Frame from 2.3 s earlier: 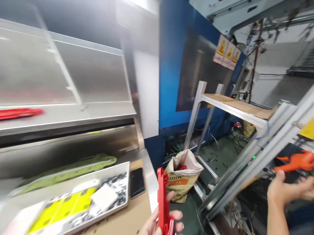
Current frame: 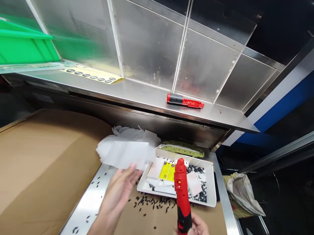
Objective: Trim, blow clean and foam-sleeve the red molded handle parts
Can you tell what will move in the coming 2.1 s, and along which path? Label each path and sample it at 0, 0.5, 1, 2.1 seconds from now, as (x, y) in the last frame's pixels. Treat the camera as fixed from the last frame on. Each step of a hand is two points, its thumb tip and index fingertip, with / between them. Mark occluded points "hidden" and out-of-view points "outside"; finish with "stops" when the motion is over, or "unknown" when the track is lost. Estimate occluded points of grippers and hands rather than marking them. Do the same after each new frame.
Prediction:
red and black molded handle: hidden hidden (189, 219) outside
white foam sleeve: (128, 155) (152, 189) (169, 190) outside
left hand: (136, 165)/(127, 173) (164, 192)/(162, 191) (173, 211)/(173, 197) outside

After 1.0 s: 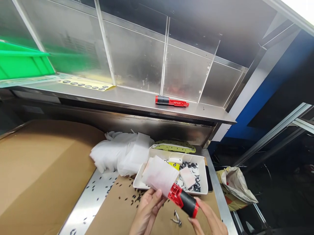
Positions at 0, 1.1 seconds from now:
red and black molded handle: (178, 196) (167, 221)
white foam sleeve: (160, 175) (153, 218)
left hand: (162, 188)/(165, 182) (145, 224)/(169, 216)
right hand: (194, 214)/(196, 201) (171, 229)/(171, 212)

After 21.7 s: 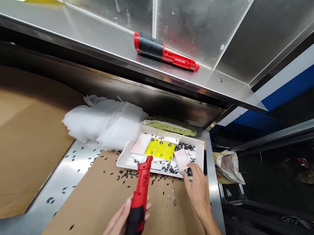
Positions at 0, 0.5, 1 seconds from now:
red and black molded handle: hidden (145, 192) (157, 218)
pale pink sponge pad: (182, 161) (187, 162) (169, 201)
right hand: (185, 172)/(185, 167) (188, 166)/(186, 152) (171, 220)/(160, 199)

